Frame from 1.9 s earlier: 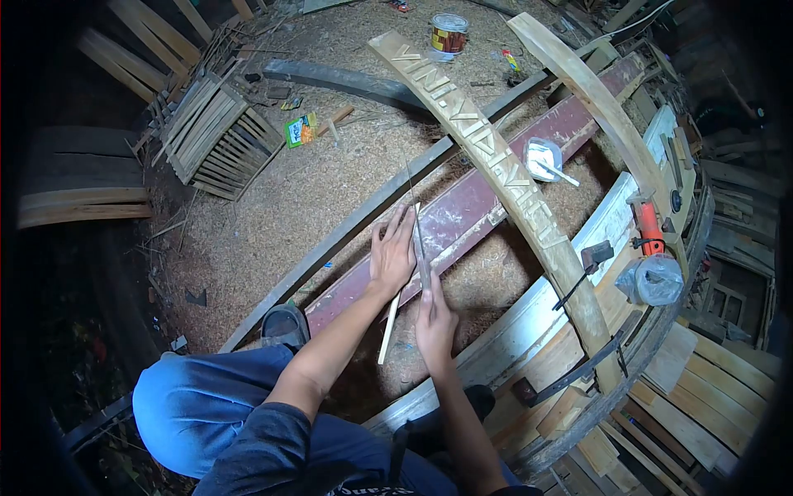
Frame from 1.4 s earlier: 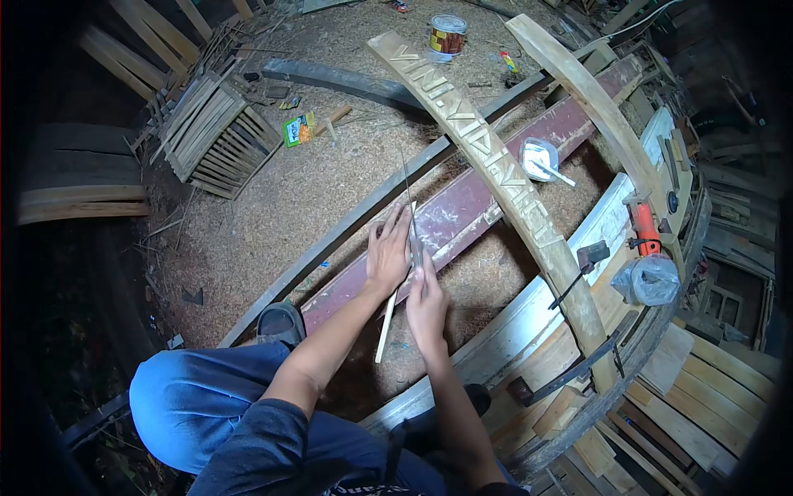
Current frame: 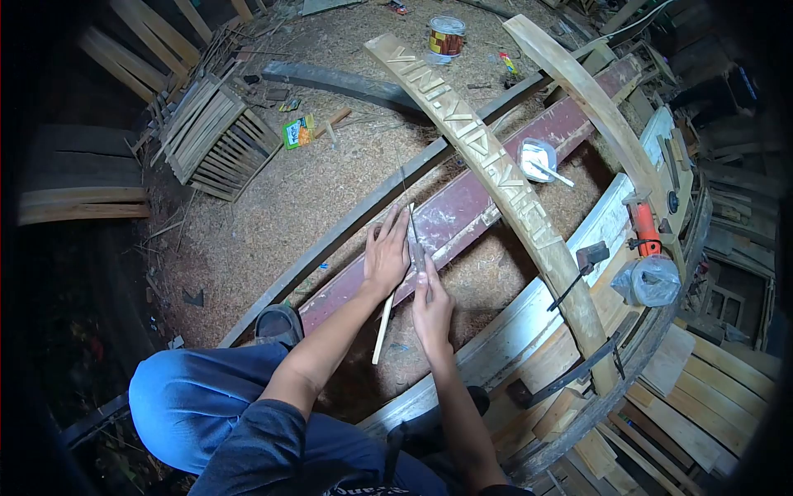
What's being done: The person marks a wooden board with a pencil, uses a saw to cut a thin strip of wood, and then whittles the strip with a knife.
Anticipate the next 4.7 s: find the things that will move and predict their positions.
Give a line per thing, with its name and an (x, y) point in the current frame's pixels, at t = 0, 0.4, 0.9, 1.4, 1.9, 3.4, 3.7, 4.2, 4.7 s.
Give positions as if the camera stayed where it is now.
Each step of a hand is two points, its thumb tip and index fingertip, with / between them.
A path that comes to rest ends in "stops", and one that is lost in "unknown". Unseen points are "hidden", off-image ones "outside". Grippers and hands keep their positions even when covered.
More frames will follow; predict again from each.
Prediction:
long knife with wooden handle: (413, 232) (416, 233) (410, 230) (412, 235) (413, 234) (411, 236) (413, 239) (413, 239) (417, 248)
right hand: (423, 273)/(427, 255) (429, 285)/(434, 267) (416, 281)/(424, 259) (419, 287)/(427, 264) (422, 277)/(426, 256) (415, 289)/(424, 266) (416, 291)/(426, 268) (418, 297)/(426, 274) (424, 297)/(432, 273)

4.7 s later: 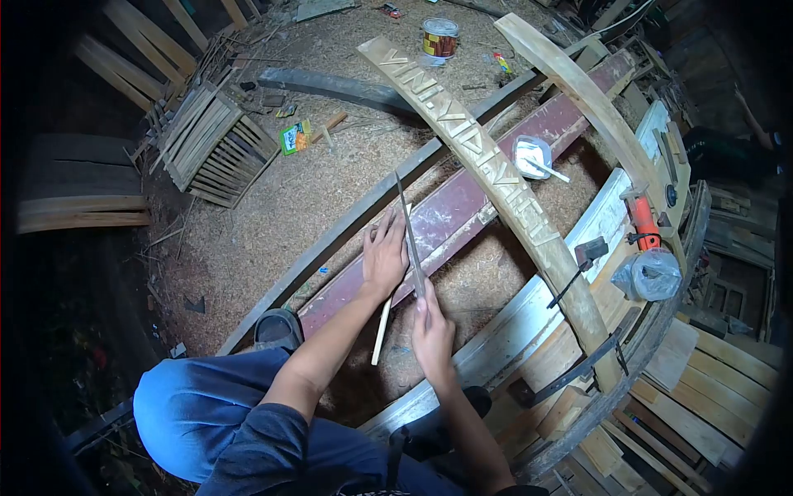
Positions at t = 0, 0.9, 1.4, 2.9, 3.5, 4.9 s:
long knife with wooden handle: (413, 248) (408, 213) (409, 224) (412, 229) (408, 217) (414, 230)
right hand: (421, 296)/(429, 273) (417, 262)/(423, 240) (419, 281)/(425, 259) (416, 280)/(423, 259) (411, 271)/(418, 252) (420, 289)/(423, 269)

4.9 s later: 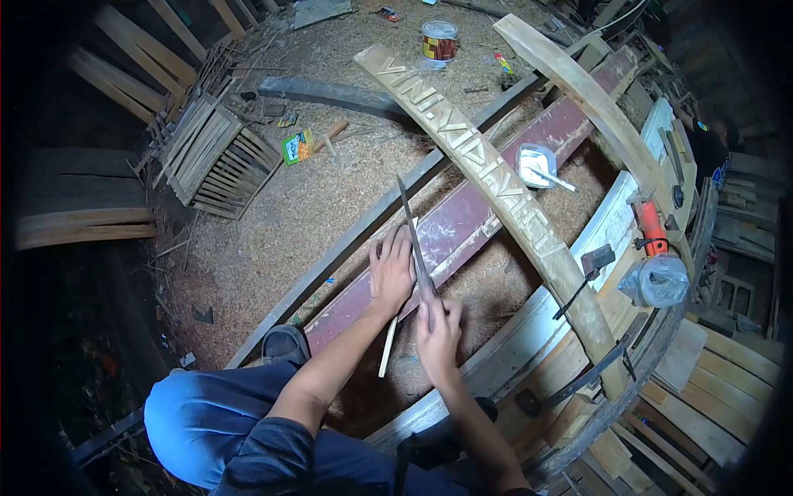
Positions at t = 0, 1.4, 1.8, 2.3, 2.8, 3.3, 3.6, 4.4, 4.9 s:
long knife with wooden handle: (416, 248) (423, 260) (423, 261) (421, 248) (413, 218) (418, 235) (410, 218) (410, 220) (430, 237)
right hand: (424, 307)/(426, 287) (433, 312)/(436, 290) (432, 306)/(435, 286) (432, 299)/(434, 278) (421, 268)/(427, 247) (425, 287)/(430, 262) (420, 272)/(423, 252) (419, 271)/(421, 253) (438, 280)/(441, 265)

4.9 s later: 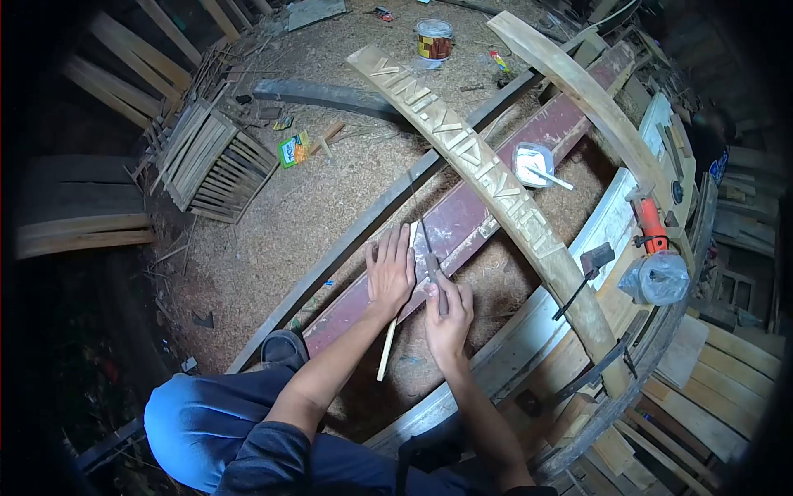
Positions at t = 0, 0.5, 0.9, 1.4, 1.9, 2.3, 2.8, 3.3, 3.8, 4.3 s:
long knife with wooden handle: (426, 241) (417, 248) (409, 226) (423, 267) (418, 251) (415, 248) (407, 247) (418, 256) (407, 230) (406, 227)
left hand: (410, 249)/(404, 224) (409, 253)/(407, 229) (408, 254)/(406, 229) (408, 252)/(406, 226) (409, 254)/(406, 228) (409, 253)/(406, 230) (403, 244)/(396, 227) (408, 244)/(401, 219) (409, 265)/(403, 236) (407, 261)/(405, 237)
right hand: (434, 284)/(437, 269) (425, 295)/(429, 279) (419, 278)/(423, 262) (433, 319)/(437, 297) (430, 303)/(433, 289) (426, 302)/(431, 289) (423, 300)/(427, 288) (434, 310)/(438, 297) (419, 280)/(424, 270) (420, 288)/(424, 277)

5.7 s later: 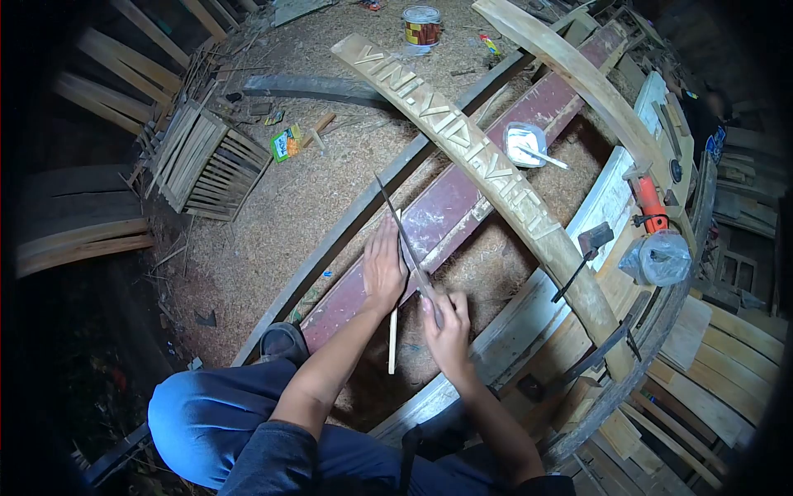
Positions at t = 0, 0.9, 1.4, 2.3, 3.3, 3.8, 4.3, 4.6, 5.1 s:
long knife with wooden handle: (406, 244) (407, 247) (406, 213) (416, 250) (410, 227) (412, 241) (411, 238) (423, 238) (417, 239)
right hand: (428, 300)/(431, 287) (425, 296)/(426, 284) (415, 264)/(419, 252) (428, 292)/(431, 282) (422, 266)/(425, 254) (427, 294)/(429, 281) (428, 288)/(429, 275) stops

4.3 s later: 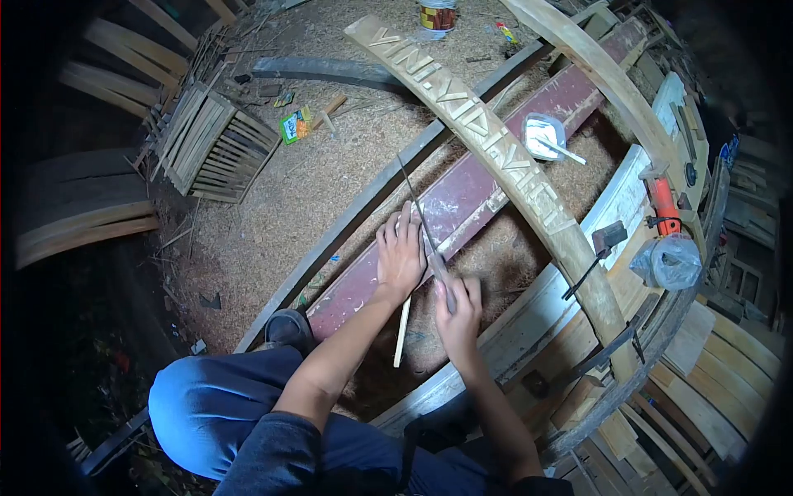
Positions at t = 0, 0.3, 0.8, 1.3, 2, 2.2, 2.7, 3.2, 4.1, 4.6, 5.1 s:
long knife with wooden handle: (425, 228) (437, 228) (430, 229) (429, 221) (436, 240) (429, 229) (432, 242) (419, 206) (424, 216) (419, 217) (436, 250)
right hand: (440, 280)/(442, 267) (447, 280)/(451, 264) (443, 280)/(449, 267) (440, 264)/(444, 255) (447, 291)/(450, 282) (442, 281)/(447, 273) (443, 293)/(447, 284) (428, 257)/(432, 249) (440, 265)/(443, 256) (432, 266)/(438, 259) (451, 301)/(455, 289)

